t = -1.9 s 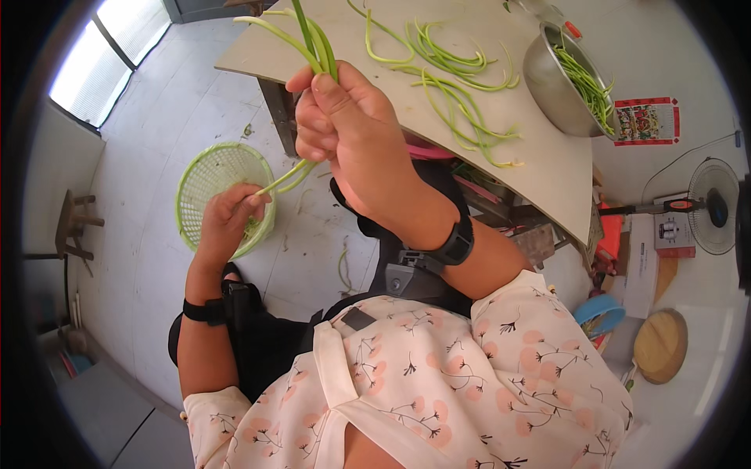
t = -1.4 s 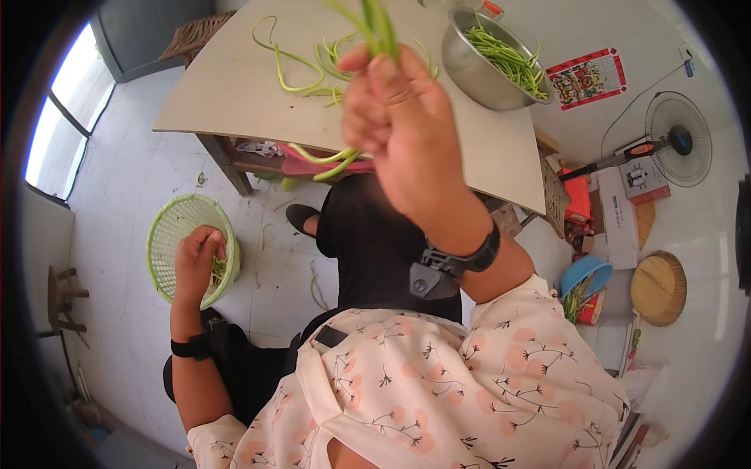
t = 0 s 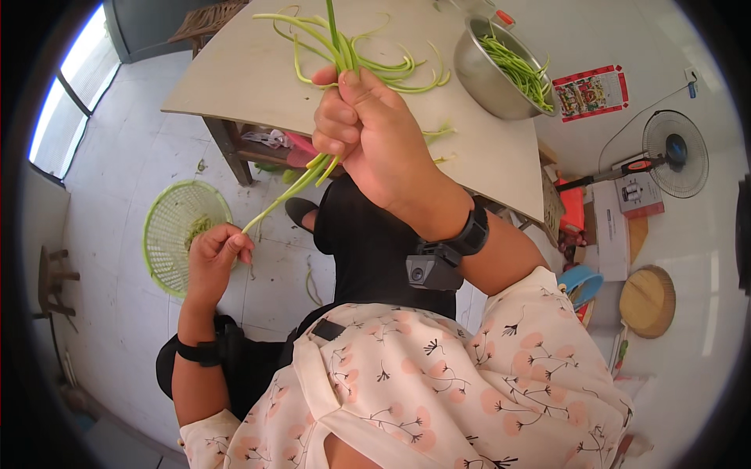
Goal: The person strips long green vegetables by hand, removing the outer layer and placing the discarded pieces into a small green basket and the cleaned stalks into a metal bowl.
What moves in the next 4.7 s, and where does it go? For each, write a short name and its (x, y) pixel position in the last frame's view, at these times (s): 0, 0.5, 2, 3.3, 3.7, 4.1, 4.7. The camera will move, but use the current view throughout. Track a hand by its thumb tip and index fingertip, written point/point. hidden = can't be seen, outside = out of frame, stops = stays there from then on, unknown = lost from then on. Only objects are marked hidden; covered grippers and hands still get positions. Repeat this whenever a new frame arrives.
long curved green stalk: (297, 64) (297, 64) (297, 64) (297, 64) (311, 53) (307, 55) (274, 70)
pile of unpeeled green stalks: (397, 77) (397, 77) (397, 77) (351, 70) (367, 72) (376, 91) (376, 91)
left hand: (247, 227)/(250, 240) (234, 211)/(239, 225) (233, 223)/(237, 234) stops
right hand: (362, 56)/(330, 72) (561, 11)/(562, 13) (473, 29)/(466, 15) (343, 68)/(369, 55) (355, 51)/(369, 45) (309, 69)/(335, 40) (288, 70)/(289, 40)

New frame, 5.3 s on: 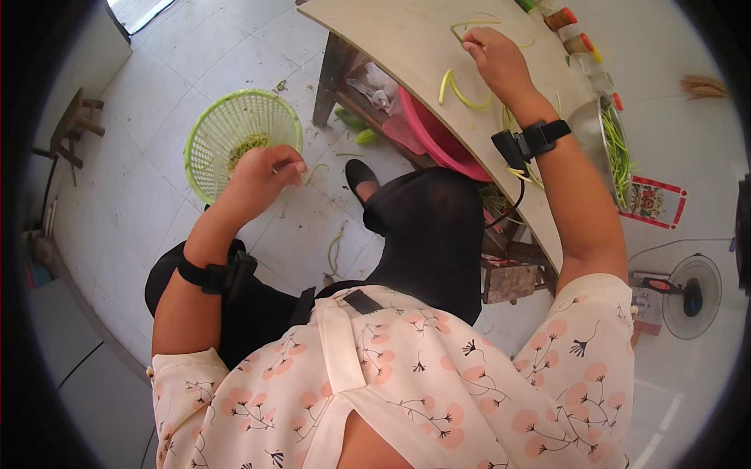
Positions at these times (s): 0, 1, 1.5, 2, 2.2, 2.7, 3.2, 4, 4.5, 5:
long curved green stalk: (467, 47) (309, 119) (324, 197) (316, 210) (318, 233) (310, 214) (294, 191) (266, 181) (265, 140) (226, 145)
short pale stalk piece: hidden hidden hidden hidden hidden hidden hidden hidden (293, 100) (332, 62)
left hand: (303, 162)/(301, 167) (287, 107)/(317, 103) (308, 161)/(331, 173) (309, 171)/(327, 192) (311, 189)/(318, 219) (272, 137)/(263, 180) (263, 128)/(262, 166) (276, 132)/(272, 123) (254, 125)/(250, 130) (219, 114)/(220, 119)
right hand: (469, 42)/(468, 35) (324, 134)/(318, 119) (335, 205)/(339, 186) (371, 204)/(375, 196) (366, 171)/(369, 143) (387, 157)/(369, 166) (348, 144)/(335, 144) (274, 116)/(274, 108) (309, 73)/(309, 73) (357, 42)/(356, 42)

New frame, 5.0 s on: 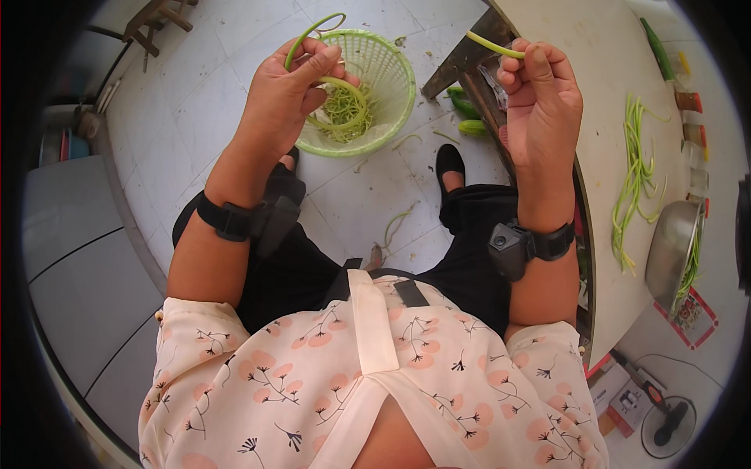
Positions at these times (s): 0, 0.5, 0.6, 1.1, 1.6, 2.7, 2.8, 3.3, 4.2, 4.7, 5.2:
long curved green stalk: (332, 82) (352, 149) (351, 147) (348, 105) (334, 94) (331, 74) (323, 67) (344, 101) (374, 32) (282, 53) (360, 54)
short pale stalk piece: (496, 48) (401, 85) (405, 79) (410, 74) (432, 259) hidden hidden hidden hidden hidden hidden
left hand: (338, 45)/(337, 52) (386, 65)/(398, 77) (386, 67)/(395, 81) (378, 63)/(390, 65) (355, 46)/(378, 68) (329, 29)/(353, 66) (322, 26)/(346, 61) (315, 28)/(339, 52) (362, 42)/(379, 40) (231, 20)/(255, 11) (313, 38)/(326, 48)
right hand: (535, 43)/(531, 41) (431, 62)/(435, 57) (436, 59)/(439, 54) (442, 58)/(441, 54) (450, 174)/(447, 161) (384, 94)/(371, 88) (382, 99)/(369, 93) (414, 72)/(405, 71) (399, 85)/(396, 87) (410, 179)/(408, 177) (417, 32)/(415, 8)

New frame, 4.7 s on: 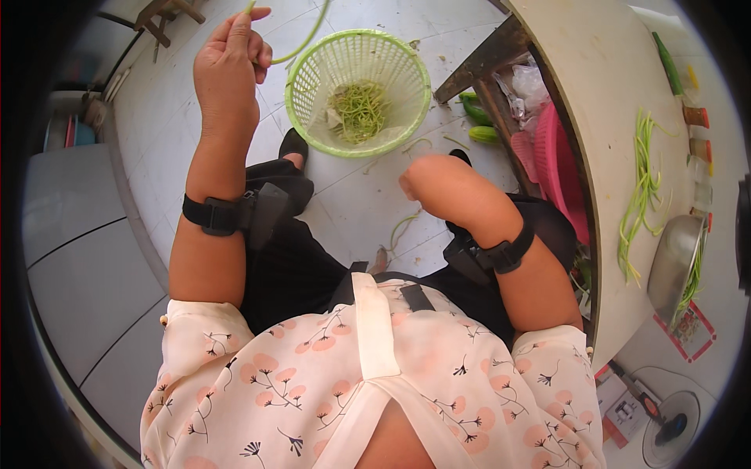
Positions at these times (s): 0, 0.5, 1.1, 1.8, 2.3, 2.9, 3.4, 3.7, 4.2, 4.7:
long curved green stalk: (300, 48) (381, 54) (420, 86) (412, 114) (390, 83) (366, 82) (368, 77) (382, 109) (374, 96) (372, 109)
left hand: (250, 11)/(274, 4) (334, 35)/(346, 46) (349, 38)/(364, 54) (394, 68)/(405, 58) (351, 27)/(370, 26) (363, 30)/(350, 8) (396, 87)/(395, 86) (397, 96)/(396, 92) (385, 81)/(387, 71) (378, 83)/(387, 80)
right hand: (422, 182)/(420, 181) (439, 36)/(438, 12) (475, 31)/(457, 23) (407, 78)/(410, 71) (466, 45)/(452, 45) (430, 58)/(408, 62) (430, 56)/(419, 56) (442, 53)/(436, 43) (416, 74)/(403, 52) (413, 86)/(414, 80)

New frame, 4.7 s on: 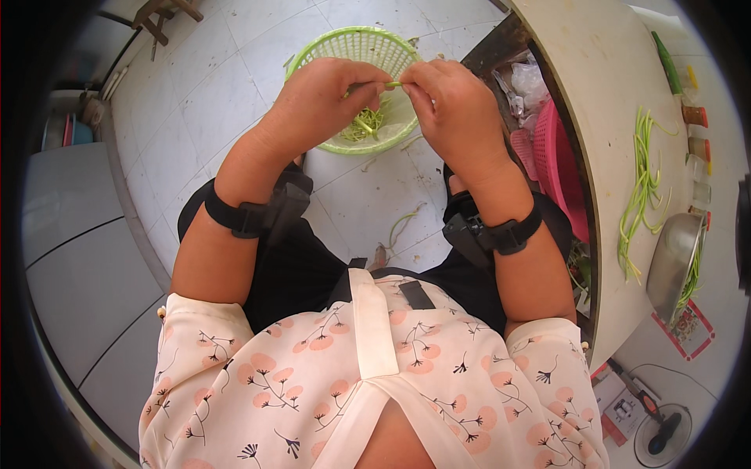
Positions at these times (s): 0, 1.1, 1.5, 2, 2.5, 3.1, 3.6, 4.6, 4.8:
long curved green stalk: (373, 106) (377, 106) (358, 157) (364, 180) (398, 177) (394, 163) (349, 158) (355, 126) (363, 116)
left hand: (380, 80)/(389, 76) (390, 67)/(396, 60) (392, 73)/(388, 80) (392, 80)/(388, 96) (404, 67)/(405, 80) (384, 41)/(407, 56) (378, 43)/(380, 55) (350, 41)/(357, 43) (329, 25)/(340, 28)
right hand: (415, 83)/(416, 76) (423, 71)/(422, 67) (416, 82)/(419, 81) (415, 90)/(416, 87) (428, 71)/(414, 74) (408, 83)/(410, 85) (425, 81)/(424, 86) (391, 82)/(380, 73) (408, 68)/(377, 80)

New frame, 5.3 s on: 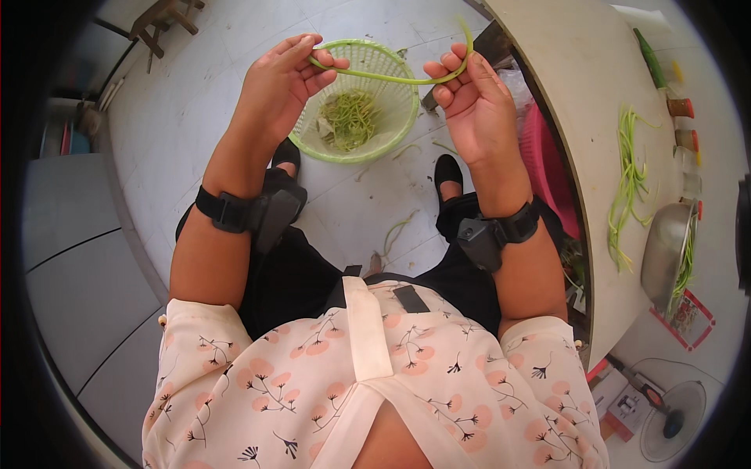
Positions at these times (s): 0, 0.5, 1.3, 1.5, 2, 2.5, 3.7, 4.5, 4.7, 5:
long curved green stalk: (400, 80) (395, 73) (571, 88) (677, 198) (696, 278) hidden hidden hidden hidden hidden
left hand: (310, 32)/(328, 31) (300, 31)/(312, 34) (392, 77)/(395, 83) (395, 77)/(398, 82) (395, 78)/(395, 83) (390, 79)/(393, 85) (387, 84)/(392, 89) (389, 86)/(392, 91) unknown
right hand: (481, 51)/(455, 44) (467, 60)/(435, 41) (573, 112)/(539, 75) (673, 226)/(673, 193) (701, 284)/(702, 281) (681, 264)/(680, 260) (618, 156)/(629, 155) (627, 169)/(632, 160) (628, 165)/(633, 156) (647, 158)/(653, 160)

